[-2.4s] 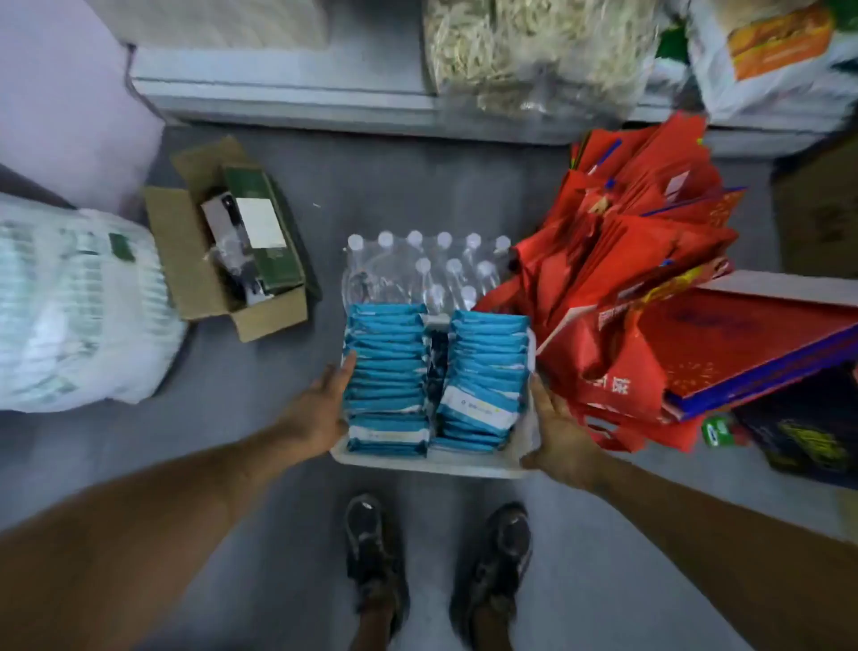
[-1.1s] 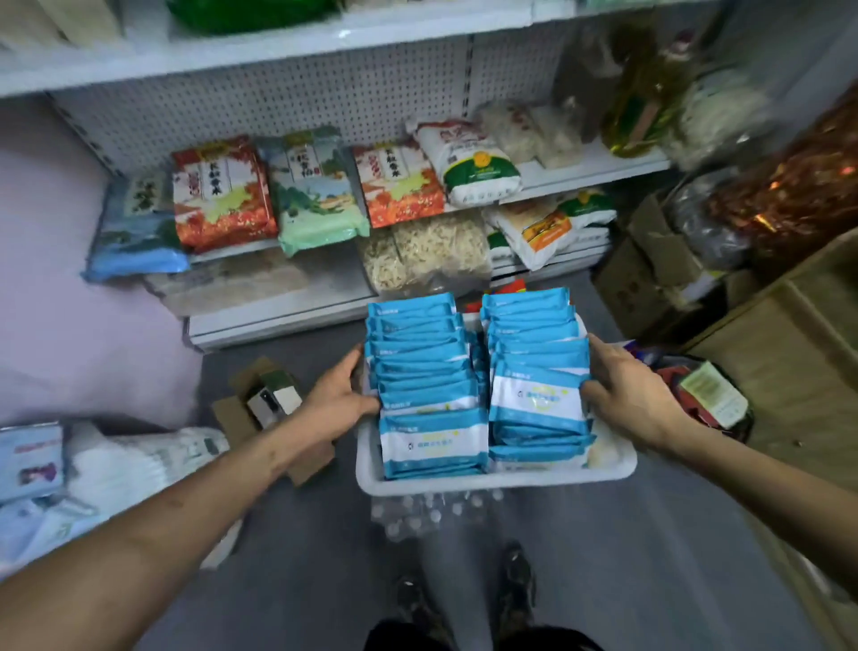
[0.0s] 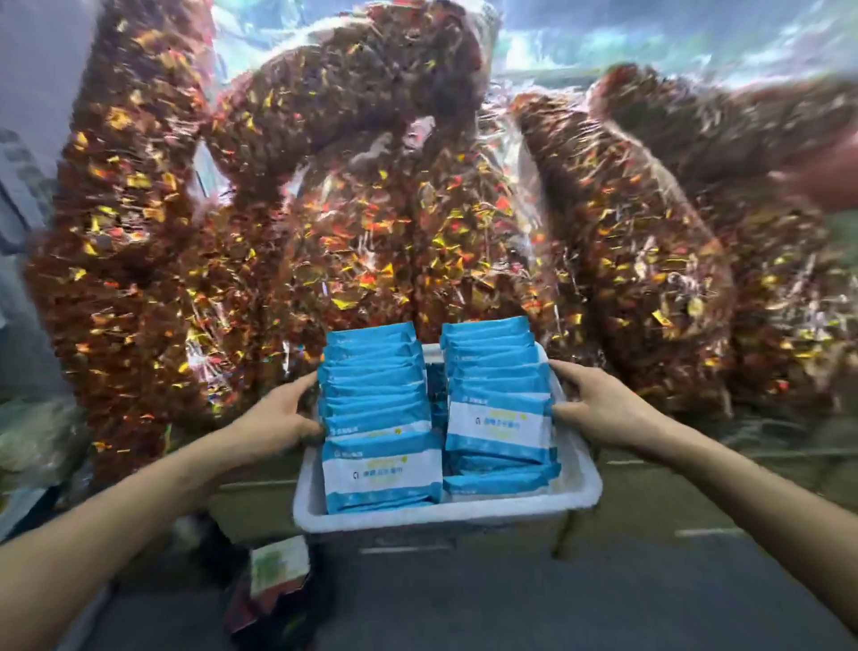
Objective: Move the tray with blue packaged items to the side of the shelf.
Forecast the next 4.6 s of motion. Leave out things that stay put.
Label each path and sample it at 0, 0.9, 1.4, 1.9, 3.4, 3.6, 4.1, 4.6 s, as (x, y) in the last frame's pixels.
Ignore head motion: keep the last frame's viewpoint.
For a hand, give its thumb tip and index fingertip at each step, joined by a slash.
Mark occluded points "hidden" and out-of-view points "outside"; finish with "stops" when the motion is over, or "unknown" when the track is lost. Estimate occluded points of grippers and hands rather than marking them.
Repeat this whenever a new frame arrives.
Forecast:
white plastic tray of blue packets: (442, 440) outside outside outside hidden hidden hidden hidden
blue and white wipes packet: (497, 425) outside outside outside hidden hidden hidden hidden
blue and white wipes packet: (382, 471) outside outside outside hidden hidden hidden hidden
left hand: (331, 433)/(338, 373) outside outside outside unknown
right hand: (538, 407)/(528, 360) outside outside unknown

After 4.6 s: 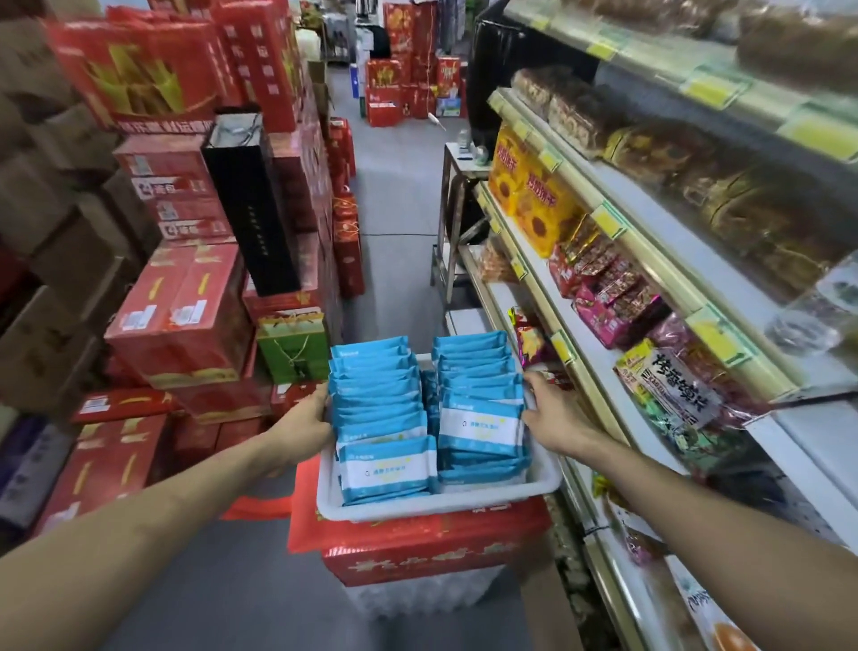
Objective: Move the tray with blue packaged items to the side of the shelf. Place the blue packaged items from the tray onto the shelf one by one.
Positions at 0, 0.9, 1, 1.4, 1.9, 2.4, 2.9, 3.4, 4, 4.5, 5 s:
white plastic tray of blue packets: (434, 438) (436, 457) (441, 444) stops
blue and white wipes packet: (480, 428) (480, 444) (480, 444) (475, 450) (479, 450) (563, 307) outside outside outside outside hidden
blue and white wipes packet: (387, 470) (386, 487) (386, 487) (390, 493) (398, 492) (408, 304) (734, 24) outside outside outside outside
left hand: (338, 441)/(354, 386) (311, 458)/(317, 395) (307, 444)/(330, 396) (367, 483)/(395, 472) (385, 490)/(409, 489) (390, 297)/(438, 297) (744, 1)/outside outside outside outside outside
right hand: (526, 411)/(520, 380) (528, 426)/(525, 387) (523, 412)/(519, 379) (499, 457)/(484, 440) (512, 447)/(480, 455) (598, 291)/(544, 309) outside unknown

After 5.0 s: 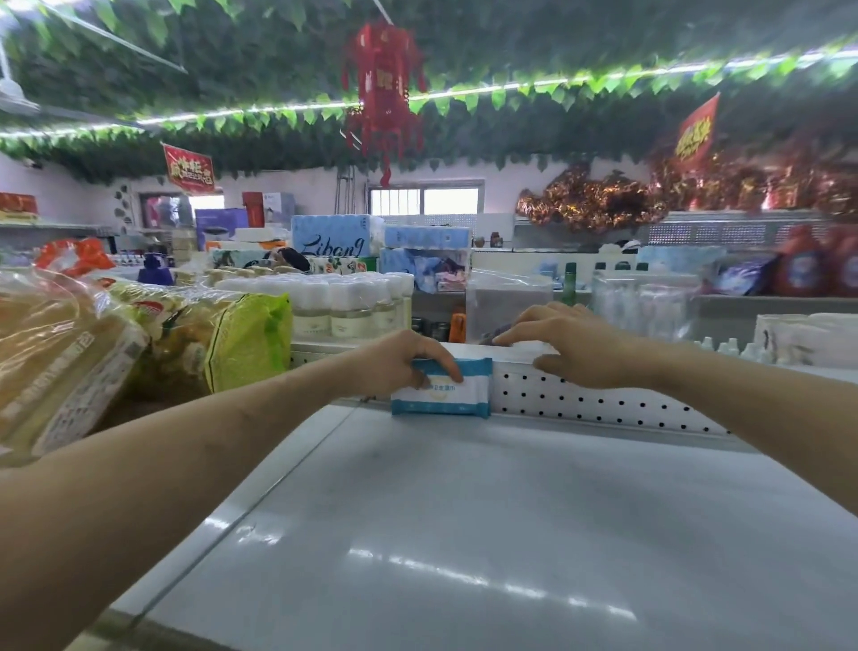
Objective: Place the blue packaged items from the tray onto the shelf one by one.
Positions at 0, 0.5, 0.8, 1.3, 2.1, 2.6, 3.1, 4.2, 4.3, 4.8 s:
blue and white wipes packet: hidden hidden hidden hidden hidden hidden hidden (196, 455) (210, 455) (396, 407)
left hand: (426, 385)/(458, 379) (427, 385)/(448, 383) (406, 384)/(427, 374) outside unknown
right hand: (534, 363)/(494, 338) (567, 367)/(528, 346) (551, 368)/(510, 348) (13, 606)/outside unknown

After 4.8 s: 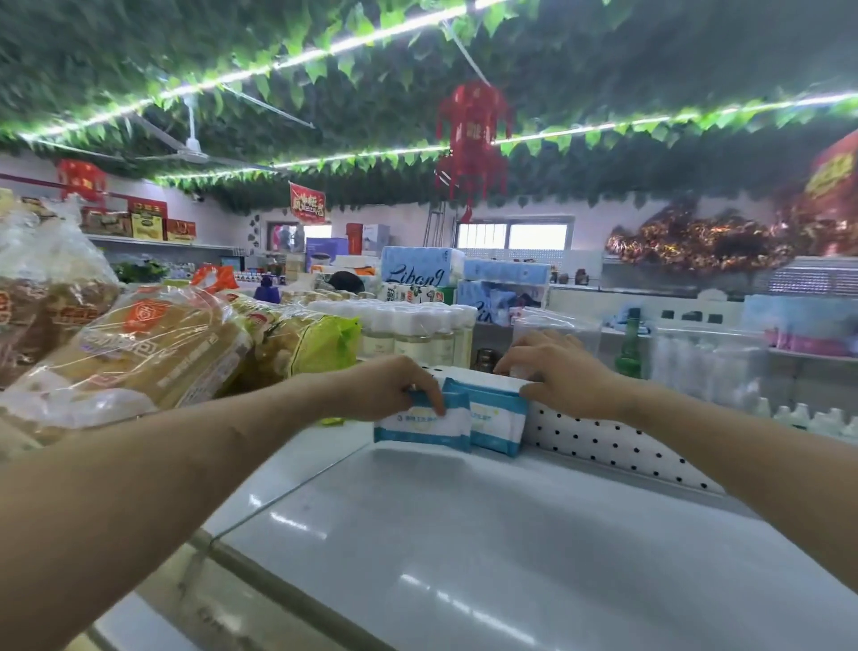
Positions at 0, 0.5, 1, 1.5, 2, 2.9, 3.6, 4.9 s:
blue and white wipes packet: (422, 420) (472, 424) (460, 438) (460, 438) (460, 438) (460, 438) (460, 438) hidden
blue and white wipes packet: outside outside outside outside outside outside (324, 459) (484, 429)
blue and white wipes packet: hidden hidden hidden hidden hidden hidden (51, 530) (427, 434)
left hand: (414, 397)/(443, 414) (470, 413)/(489, 422) (349, 427)/(361, 419) outside unknown
right hand: (522, 391)/(496, 372) (568, 386)/(543, 380) (435, 406)/(412, 398) outside outside outside (341, 460)/(282, 442) (549, 416)/(521, 401)

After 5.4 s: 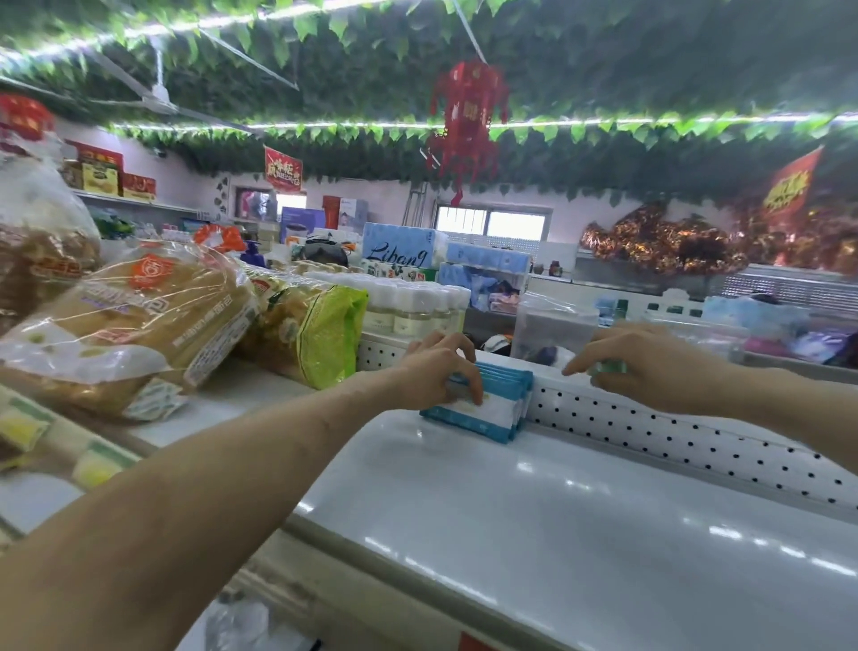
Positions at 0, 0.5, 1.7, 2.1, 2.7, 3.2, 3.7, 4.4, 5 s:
blue and white wipes packet: (472, 405) (467, 445) hidden hidden hidden hidden hidden hidden hidden
blue and white wipes packet: hidden hidden outside outside (11, 444) (460, 420) (466, 401) hidden hidden
blue and white wipes packet: hidden hidden hidden hidden outside (165, 428) (264, 414) (468, 411) (464, 416)
left hand: (462, 402)/(479, 401) (169, 438)/(196, 410) unknown
right hand: (591, 382)/(564, 375) (287, 429)/(264, 419) outside outside (115, 425)/outside (491, 427)/(434, 405) (475, 424)/(445, 387) (591, 393)/(567, 350) (519, 385)/(493, 350)

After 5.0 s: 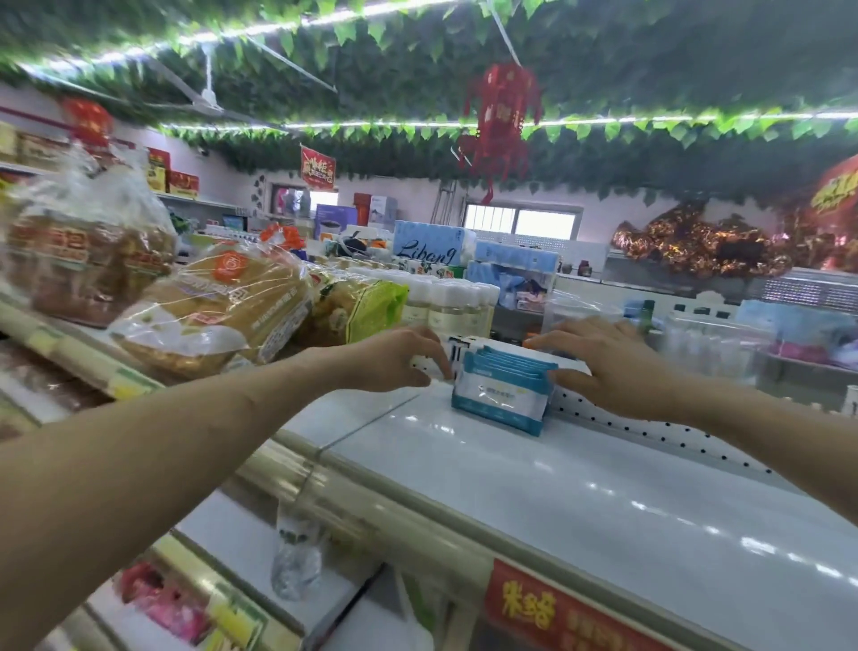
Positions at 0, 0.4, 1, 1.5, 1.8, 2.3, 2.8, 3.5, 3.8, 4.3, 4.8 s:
blue and white wipes packet: hidden outside outside outside outside outside outside outside (124, 524) (507, 394) (497, 402)
blue and white wipes packet: hidden hidden hidden hidden hidden hidden hidden outside outside (288, 387) (384, 383)
left hand: (428, 386)/(449, 377) (27, 499)/(70, 447) unknown
right hand: (547, 371)/(524, 340) (160, 466)/(146, 431) outside outside outside outside outside outside (126, 535)/(46, 549) (532, 395)/(494, 386) (505, 405)/(474, 374)

